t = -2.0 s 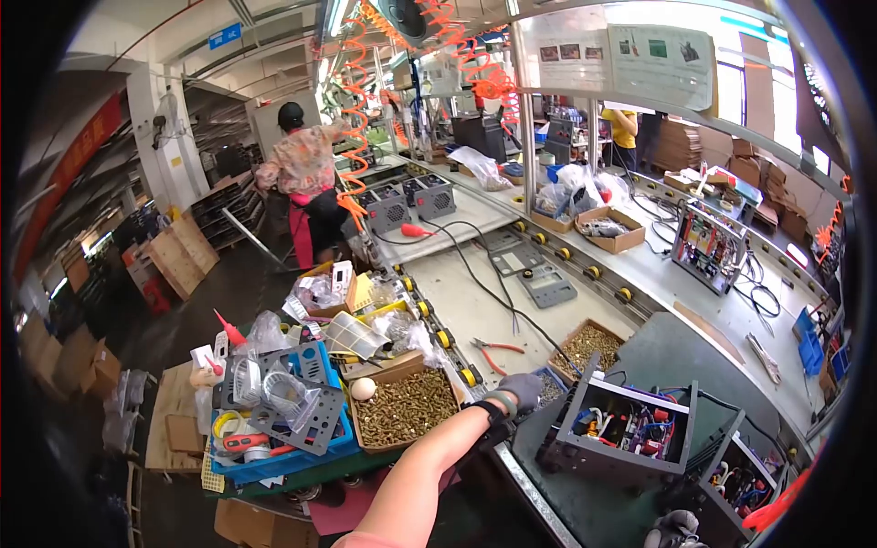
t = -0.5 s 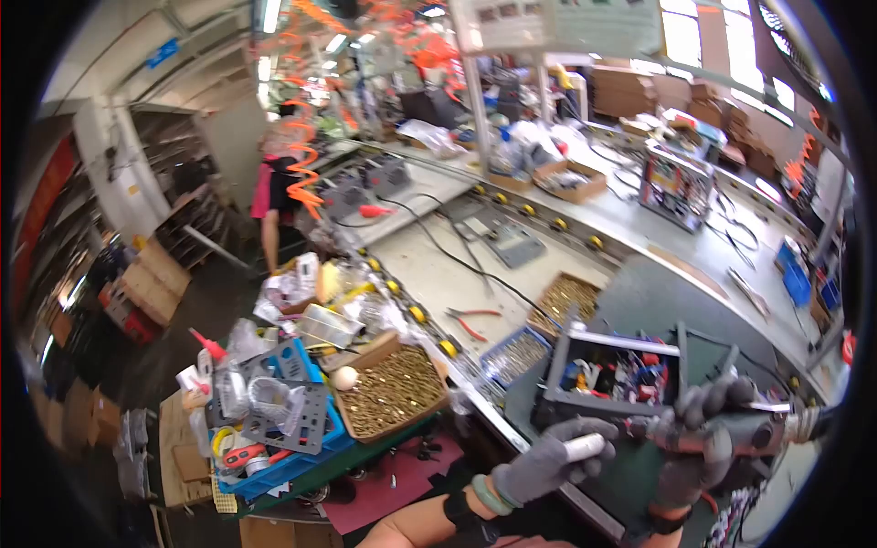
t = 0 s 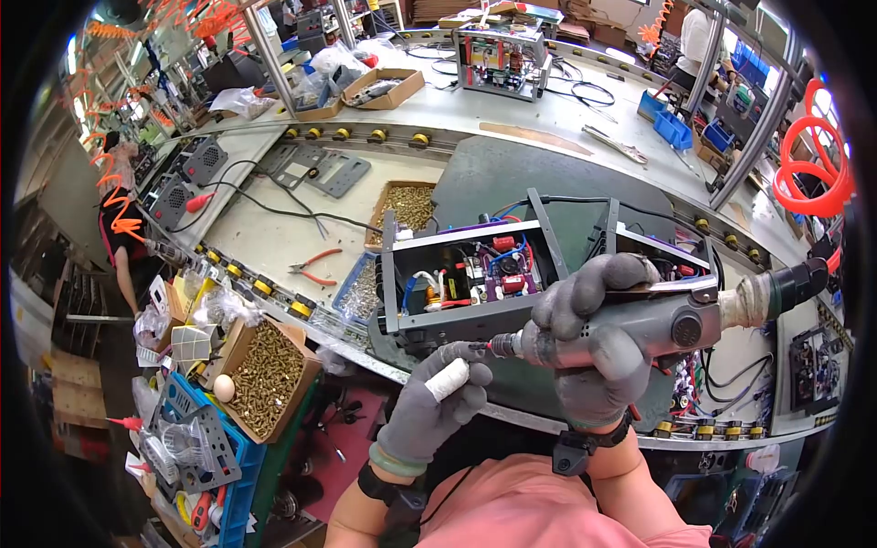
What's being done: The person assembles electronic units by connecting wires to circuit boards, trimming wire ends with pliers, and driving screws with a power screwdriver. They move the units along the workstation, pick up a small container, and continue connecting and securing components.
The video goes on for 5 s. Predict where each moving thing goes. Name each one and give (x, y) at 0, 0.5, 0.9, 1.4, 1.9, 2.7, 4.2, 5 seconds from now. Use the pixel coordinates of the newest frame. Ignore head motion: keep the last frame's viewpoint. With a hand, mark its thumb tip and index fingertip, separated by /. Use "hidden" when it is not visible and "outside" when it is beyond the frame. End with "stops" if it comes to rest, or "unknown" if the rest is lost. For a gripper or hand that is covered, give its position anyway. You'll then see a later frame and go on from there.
pneumatic screwdriver with orange hose: (644, 329) (652, 335) (662, 349) (659, 353) (654, 341) (388, 107) (368, 134) (357, 130)
left hand: (458, 366)/(469, 354) (467, 371)/(480, 360) (473, 368)/(483, 364) (461, 363)/(480, 350) (468, 361)/(480, 359) (412, 276)/(394, 254) (414, 276)/(396, 251) (379, 375)/(385, 355)
right hand: (609, 345)/(612, 255) (617, 351)/(620, 271) (625, 365)/(630, 291) (622, 367)/(632, 292) (605, 381)/(609, 301) (343, 152)/(350, 131) (331, 175)/(343, 161) (327, 174)/(335, 149)

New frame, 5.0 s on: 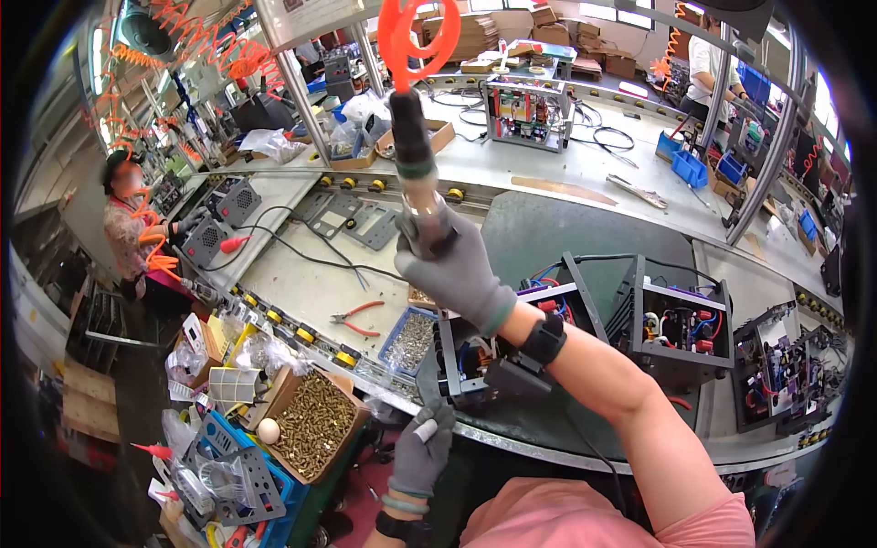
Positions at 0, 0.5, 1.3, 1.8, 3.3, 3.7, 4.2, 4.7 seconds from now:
pneumatic screwdriver with orange hose: (426, 212) (691, 296) (777, 384) (787, 333) (763, 235) (796, 283) (803, 304) (805, 311)
left hand: (430, 422)/(435, 405) (511, 394)/(530, 399) (637, 361)/(657, 375) (652, 327)/(656, 352) (644, 305)/(648, 267) (674, 328)/(679, 315) stops
right hand: (400, 254)/(405, 229) (588, 345)/(604, 303) (753, 393)/(762, 351) (758, 331)/(774, 298) (735, 237)/(735, 205) (771, 282)/(778, 241) (774, 300)/(788, 260) (777, 304)/(790, 257)

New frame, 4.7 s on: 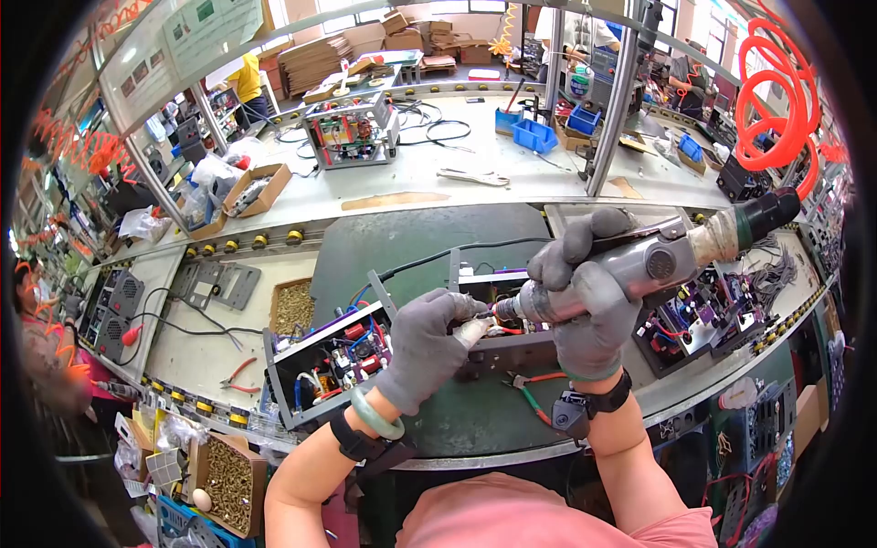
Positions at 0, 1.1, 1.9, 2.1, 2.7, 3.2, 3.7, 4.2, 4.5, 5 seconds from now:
pneumatic screwdriver with orange hose: (641, 267) (644, 274) (641, 283) (637, 278) (554, 181) (470, 172) (455, 177) (453, 178) (459, 182) (449, 178)
left hand: (484, 321)/(479, 311) (488, 318)/(484, 308) (486, 320)/(489, 308) (493, 334)/(491, 323) (456, 303)/(469, 260) (458, 307)/(466, 269) (457, 309)/(464, 271) unknown
right hand: (582, 274)/(592, 206) (582, 282)/(609, 219) (583, 292)/(599, 223) (571, 307)/(575, 235) (495, 203)/(507, 170) (432, 203)/(438, 184) (424, 207)/(432, 186) (423, 209)/(431, 188) (426, 215)/(433, 193) (421, 218)/(429, 194)

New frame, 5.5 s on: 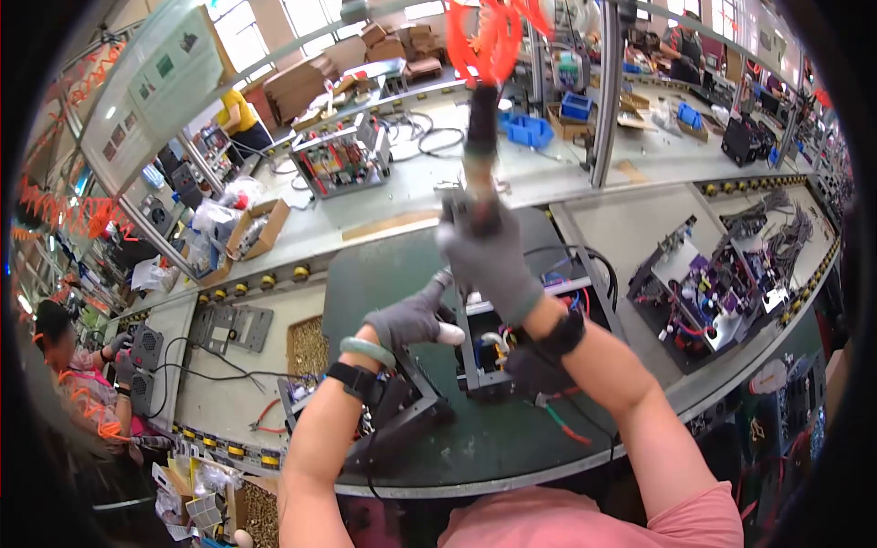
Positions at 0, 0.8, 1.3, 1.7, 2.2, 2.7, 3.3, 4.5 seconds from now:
pneumatic screwdriver with orange hose: (480, 199) (582, 376) (600, 463) (608, 472) (638, 444) (660, 435) (674, 429) (750, 402)
dark metal electronic unit with power cord: (373, 404) (373, 404) (373, 404) (373, 404) (339, 405) (363, 437) (388, 400) (388, 400)
dark metal electronic unit with power cord: (528, 336) (524, 336) (544, 365) (548, 366) (523, 332) (523, 332) (523, 332) (438, 360)
green and red cutting pliers: (562, 415) (562, 415) (562, 415) (562, 415) (562, 415) (562, 415) (582, 407) hidden
dark green work pallet: (441, 349) (441, 349) (441, 349) (441, 349) (441, 349) (441, 349) (441, 349) (445, 305)
left hand: (463, 341)/(449, 271) (468, 293)/(456, 304) (491, 384)/(456, 347) (510, 417)/(460, 377) (425, 430)/(383, 396) (430, 487)/(421, 475) (573, 442)/(582, 404) (488, 436)/(499, 421)
right hand: (441, 233)/(446, 211) (567, 396)/(567, 363) (587, 432)/(579, 409) (570, 466)/(585, 440) (589, 435)/(596, 408) (592, 436)/(608, 402) (649, 425)/(663, 402) (739, 393)/(745, 391)

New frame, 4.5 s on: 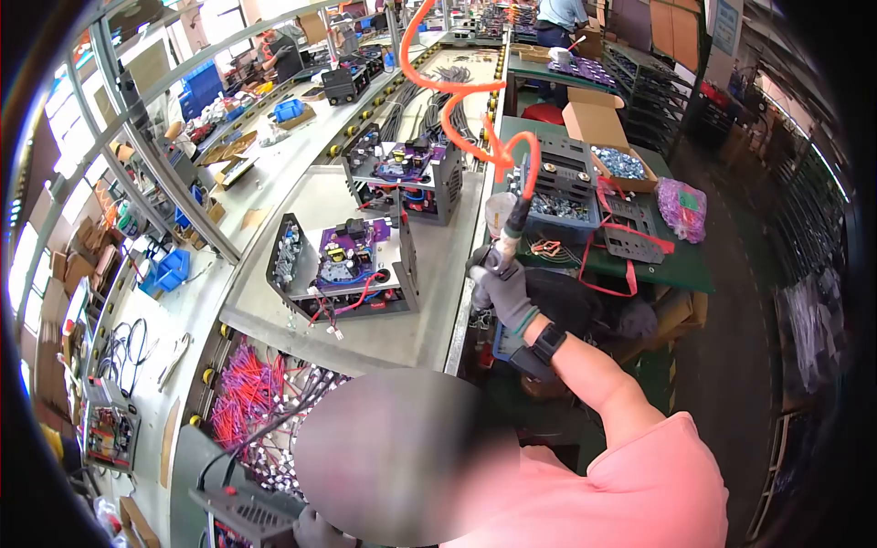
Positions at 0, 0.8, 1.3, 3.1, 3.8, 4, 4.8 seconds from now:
open chassis with purple circuit board: (347, 263) (347, 263) (347, 263) (275, 516) stops
open chassis with purple circuit board: (404, 175) (404, 175) (404, 175) (309, 352) (296, 364) stops
green and red cutting pliers: hidden (465, 439) hidden hidden (384, 419) (379, 418) (401, 481)
dark green work pallet: (199, 493) hidden hidden outside stops
light grey work tray: (349, 274) (349, 274) (349, 274) (309, 436) stops
left hand: (347, 519)/(334, 506) (452, 410)/(456, 409) (381, 394)/(376, 389) outside (393, 501)/(377, 490) (393, 490)/(381, 478) (367, 456)/(373, 443)
right hand: (472, 270)/(477, 261) (471, 428)/(427, 387) (464, 363)/(444, 329) (370, 342)/(363, 318) (383, 433)/(382, 428) (381, 436)/(381, 430) (403, 491)/(399, 493)

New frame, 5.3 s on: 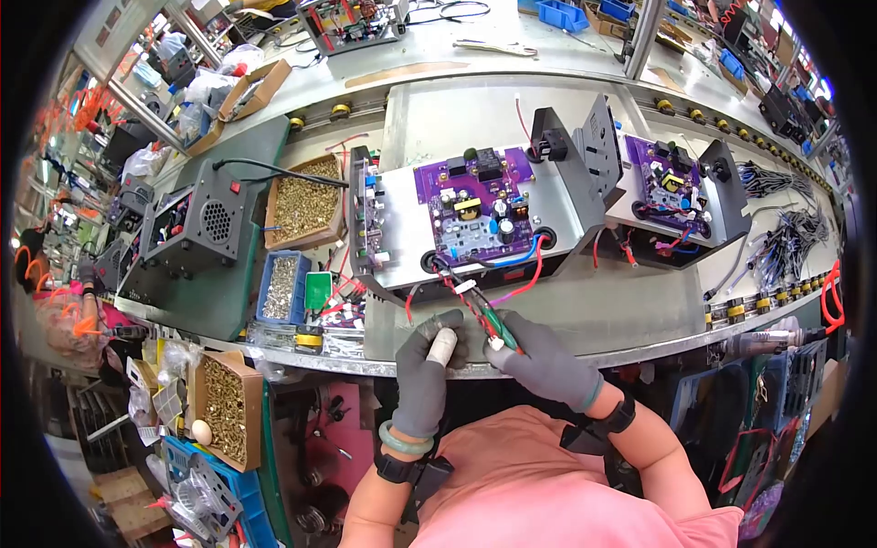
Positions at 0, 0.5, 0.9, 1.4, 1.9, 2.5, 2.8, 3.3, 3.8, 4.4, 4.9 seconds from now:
green and red cutting pliers: (491, 323) (500, 319) (475, 360) (566, 341) (619, 307) (619, 307) (619, 307) (619, 307) (619, 307) (619, 307) hidden
left hand: (446, 333)/(456, 321) (436, 334)/(449, 317) (450, 318)/(465, 311) (456, 372)/(456, 361) (293, 305)/(288, 282) (387, 177)/(396, 167) (347, 177)/(354, 148) (311, 238)/(296, 199) (410, 186)/(414, 160) (409, 191)/(415, 169) (482, 203)/(481, 199)
right hand: (493, 350)/(494, 333) (491, 344)/(497, 327) (488, 362)/(448, 365) (567, 366)/(568, 339) (644, 295)/(634, 259) (502, 111)/(490, 108) (502, 135)/(485, 130) (521, 134)/(513, 137) (514, 146)/(508, 146) (520, 161)/(514, 158) (507, 209)/(515, 199)

